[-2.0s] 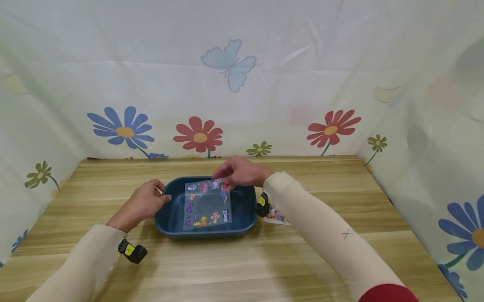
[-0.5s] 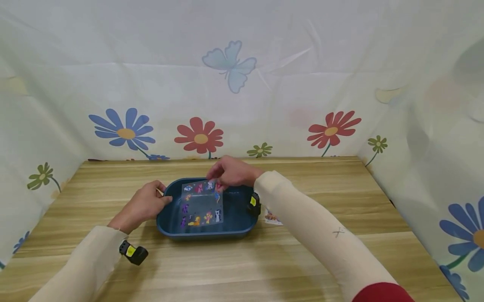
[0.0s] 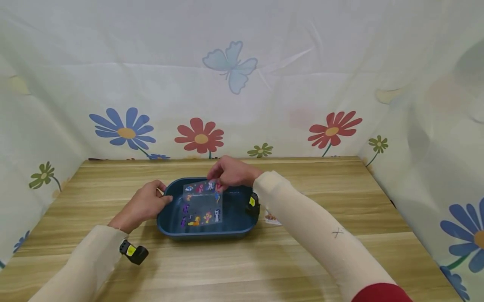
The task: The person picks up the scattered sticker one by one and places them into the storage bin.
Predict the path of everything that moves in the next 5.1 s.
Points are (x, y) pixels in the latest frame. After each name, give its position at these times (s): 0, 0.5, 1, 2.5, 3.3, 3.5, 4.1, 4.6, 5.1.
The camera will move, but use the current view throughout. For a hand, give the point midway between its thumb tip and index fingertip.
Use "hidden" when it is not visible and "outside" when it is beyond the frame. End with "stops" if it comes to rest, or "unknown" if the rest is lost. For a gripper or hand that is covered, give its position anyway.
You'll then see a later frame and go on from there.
clear sticker sheet with pony border: (202, 205) (203, 206) (203, 208) (203, 211) stops
right hand: (206, 180) (208, 181) (208, 182) (207, 187) (209, 189) stops

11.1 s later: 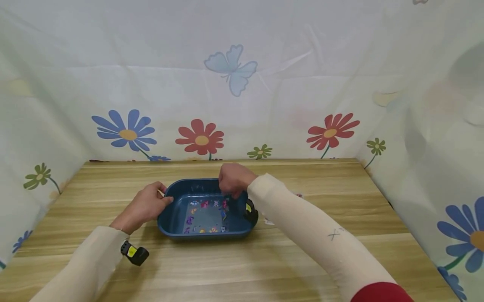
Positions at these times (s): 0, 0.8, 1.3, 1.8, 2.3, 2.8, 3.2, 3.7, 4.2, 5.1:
right hand: (220, 189) (219, 184) (225, 181) (234, 176) (243, 175) (251, 176) (259, 177) (269, 177) (277, 177) (289, 188)

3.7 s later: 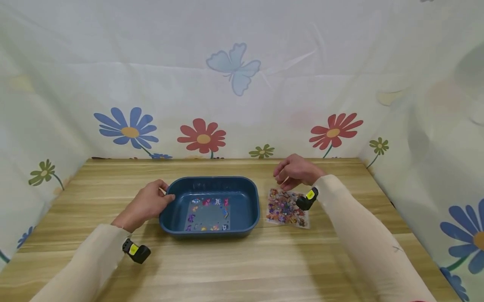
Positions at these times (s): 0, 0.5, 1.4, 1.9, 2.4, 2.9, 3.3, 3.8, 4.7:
right hand: (271, 176) (279, 177) (291, 187) (292, 192) (293, 192) (294, 194) (293, 193) (292, 191) (294, 188)

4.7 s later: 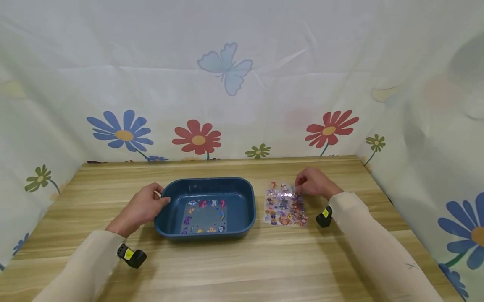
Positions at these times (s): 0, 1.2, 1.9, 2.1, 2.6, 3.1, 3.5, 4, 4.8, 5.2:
clear sticker sheet full of colorful cartoons: (285, 203) (286, 204) (287, 206) (288, 206) (290, 202) (291, 199) (291, 196) (291, 195) (288, 195) (286, 195)
right hand: (290, 188) (288, 186) (291, 185) (291, 185) (293, 183) (293, 179) (293, 178) (292, 177) (288, 176) (287, 176)

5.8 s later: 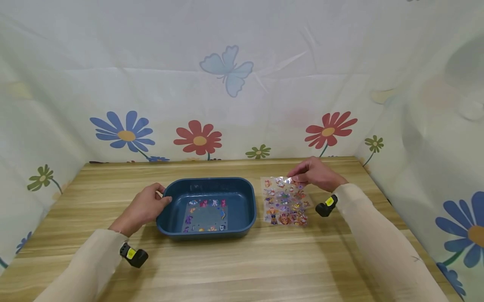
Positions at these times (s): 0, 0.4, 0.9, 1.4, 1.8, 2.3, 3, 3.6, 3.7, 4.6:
clear sticker sheet full of colorful cartoons: (284, 195) (283, 195) (282, 195) (278, 195) (276, 196) (273, 197) (270, 198) (268, 198) (267, 198) (261, 197)
right hand: (285, 176) (284, 176) (282, 175) (279, 175) (276, 175) (274, 176) (271, 176) (269, 177) (268, 177) (264, 177)

